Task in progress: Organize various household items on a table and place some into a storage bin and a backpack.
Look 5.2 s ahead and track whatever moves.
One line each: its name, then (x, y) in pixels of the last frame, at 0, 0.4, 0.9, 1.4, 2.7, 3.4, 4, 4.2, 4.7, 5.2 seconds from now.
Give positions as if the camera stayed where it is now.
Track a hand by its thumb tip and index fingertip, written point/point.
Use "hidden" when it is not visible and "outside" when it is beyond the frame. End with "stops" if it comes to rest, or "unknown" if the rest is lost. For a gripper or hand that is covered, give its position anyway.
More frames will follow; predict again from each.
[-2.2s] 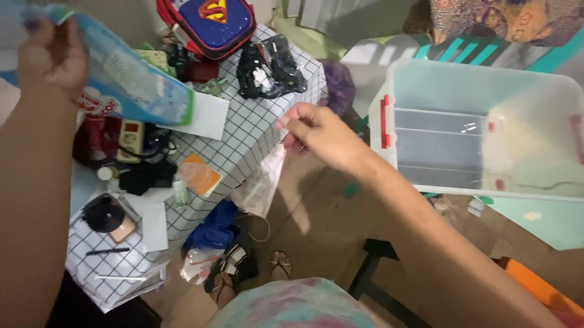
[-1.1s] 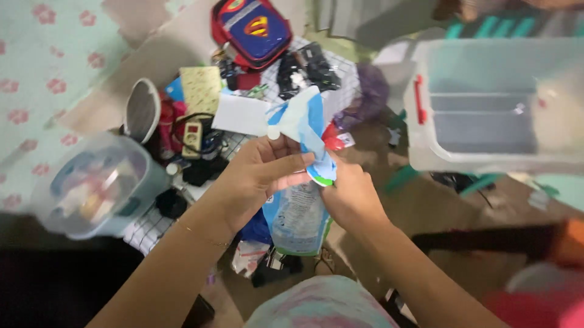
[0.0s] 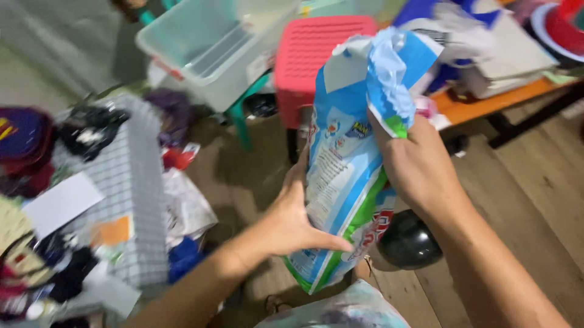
blue and green diaper pack: (356, 159) (528, 112) outside outside (473, 16) outside (489, 6) (489, 6) hidden hidden
left hand: (344, 237)/(306, 144) (504, 147)/(455, 93) (530, 35)/(508, 35) outside (441, 15)/(407, 14) (442, 22)/(403, 26) (409, 47)/(406, 44) (363, 63)/(369, 53) (190, 208)/(195, 197) (107, 281)/(113, 271)
right hand: (373, 112)/(364, 108) (558, 1)/(525, 16) outside outside (445, 60)/(520, 17) (445, 30)/outside (445, 15)/outside (397, 18)/outside (198, 178)/(189, 174) (106, 247)/(104, 248)

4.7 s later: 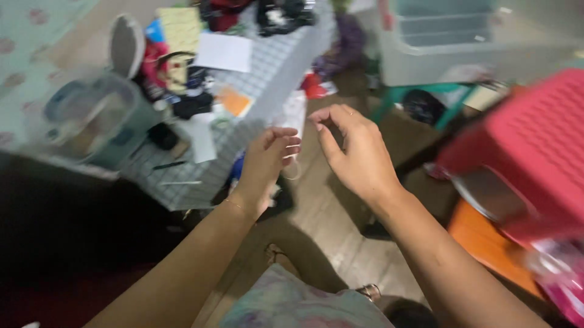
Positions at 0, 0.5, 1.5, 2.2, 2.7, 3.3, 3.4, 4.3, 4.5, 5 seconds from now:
red and blue Superman backpack: (224, 9) (224, 9) (224, 9) (224, 9) (224, 9) (215, 16) (213, 19) (220, 2) outside outside
left hand: (287, 138)/(297, 133) (194, 127)/(201, 123) (164, 8)/(170, 5) outside outside (194, 2)/(191, 10) outside/(178, 7) outside outside outside
right hand: (322, 128)/(318, 118) (216, 108)/(213, 106) outside outside outside outside outside outside outside outside

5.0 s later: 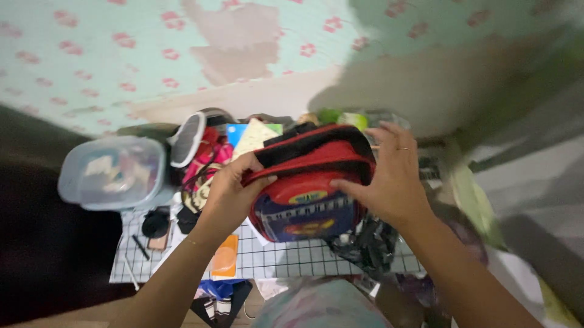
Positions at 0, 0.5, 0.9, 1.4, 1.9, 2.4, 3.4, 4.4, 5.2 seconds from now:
red and blue Superman backpack: (308, 187) (248, 259) outside outside outside outside outside stops
purple Kotak grid notebook: (261, 237) (261, 237) (261, 237) (261, 237) (261, 237) (261, 237) (261, 237) (271, 187) (277, 181)
left hand: (274, 179)/(260, 178) (190, 273)/(178, 262) outside outside outside outside outside (257, 212)/(267, 198) (270, 186)/(268, 179)
right hand: (340, 179)/(373, 132) (202, 298)/(247, 234) outside unknown

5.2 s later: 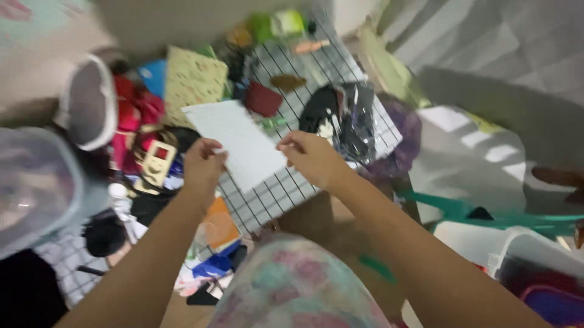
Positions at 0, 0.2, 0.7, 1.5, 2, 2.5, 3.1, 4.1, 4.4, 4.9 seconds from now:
purple Kotak grid notebook: (237, 144) (273, 137) (311, 189) (439, 190) (436, 253) (299, 213) (241, 192) (254, 97) (249, 89) (258, 96)
cream dotted notebook bunched with blue booklet: (194, 84) (194, 84) (194, 84) (194, 84) (194, 84) (194, 84) (194, 84) (191, 93) (189, 90) (202, 98)
left hand: (226, 155)/(219, 148) (233, 161)/(222, 151) (261, 189)/(274, 167) (234, 210)/(243, 175) (421, 266)/(427, 211) (254, 228)/(251, 193) (202, 197)/(221, 183) (185, 105)/(179, 97) (188, 97)/(185, 90) (187, 92)/(192, 91)
right hand: (278, 150)/(278, 153) (313, 136)/(321, 120) (373, 180)/(334, 192) (454, 163)/(442, 161) (451, 185)/(432, 165) (354, 195)/(327, 190) (277, 164)/(283, 143) (275, 87)/(270, 88) (272, 81)/(267, 82) (280, 88)/(277, 89)

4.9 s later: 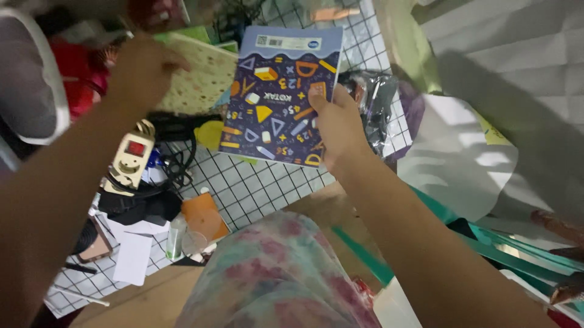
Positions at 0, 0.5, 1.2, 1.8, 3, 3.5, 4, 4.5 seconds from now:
purple Kotak grid notebook: (281, 96) (359, 113) (493, 267) outside outside outside outside outside
cream dotted notebook bunched with blue booklet: (199, 75) (274, 185) outside outside outside outside outside outside
left hand: (180, 68)/(187, 67) (242, 107)/(241, 74) (462, 217)/(441, 205) outside outside outside outside outside
right hand: (313, 90)/(308, 88) (413, 114)/(396, 101) (540, 275)/(517, 247) outside outside outside outside outside

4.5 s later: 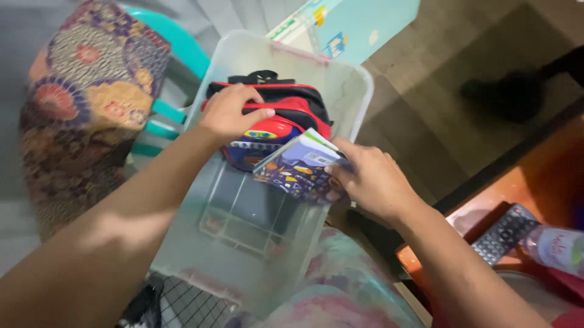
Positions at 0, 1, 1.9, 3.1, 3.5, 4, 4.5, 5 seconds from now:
red and blue Superman backpack: (269, 123) (255, 133) (254, 123) (292, 109) (297, 104) (301, 105) (305, 113) (280, 113)
purple Kotak grid notebook: (303, 169) (260, 175) (270, 153) (280, 152) (273, 172) (287, 194) (285, 203) (323, 186)
cream dotted notebook bunched with blue booklet: (319, 137) (256, 171) (257, 136) (270, 134) (270, 123) (336, 227) (333, 229) (368, 251)
left hand: (267, 118)/(257, 100) (228, 145)/(225, 140) (209, 137)/(218, 136) (250, 101)/(246, 105) (246, 112)/(245, 119) (259, 113)/(259, 124) (252, 121)/(259, 130) (251, 147)/(246, 104)
right hand: (331, 170)/(331, 154) (286, 173)/(277, 168) (284, 138)/(274, 131) (298, 138)/(288, 130) (285, 148)/(293, 136) (255, 130)/(275, 114) (263, 123)/(277, 127) (329, 101)/(332, 103)

